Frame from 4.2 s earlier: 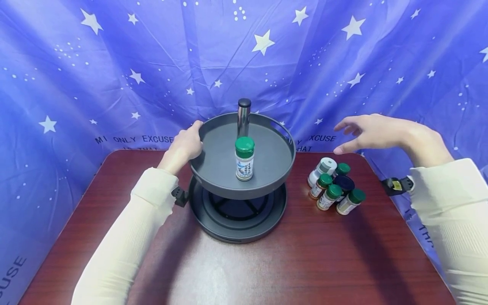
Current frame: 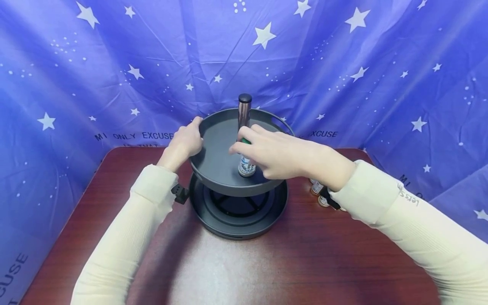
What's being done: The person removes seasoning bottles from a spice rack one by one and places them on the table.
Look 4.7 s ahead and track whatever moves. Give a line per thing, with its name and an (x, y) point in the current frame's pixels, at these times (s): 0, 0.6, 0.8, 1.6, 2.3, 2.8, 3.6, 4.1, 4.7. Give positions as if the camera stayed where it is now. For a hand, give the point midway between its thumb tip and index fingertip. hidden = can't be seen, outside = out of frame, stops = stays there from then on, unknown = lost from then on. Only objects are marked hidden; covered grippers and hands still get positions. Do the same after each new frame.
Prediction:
green-capped seasoning bottle with white and blue label: (247, 159) (264, 144) (273, 141) (298, 128) (319, 123) (330, 124) (346, 140) (350, 153) (357, 174)
right hand: (248, 156) (267, 133) (274, 131) (304, 125) (326, 117) (336, 118) (355, 136) (357, 150) (365, 167)

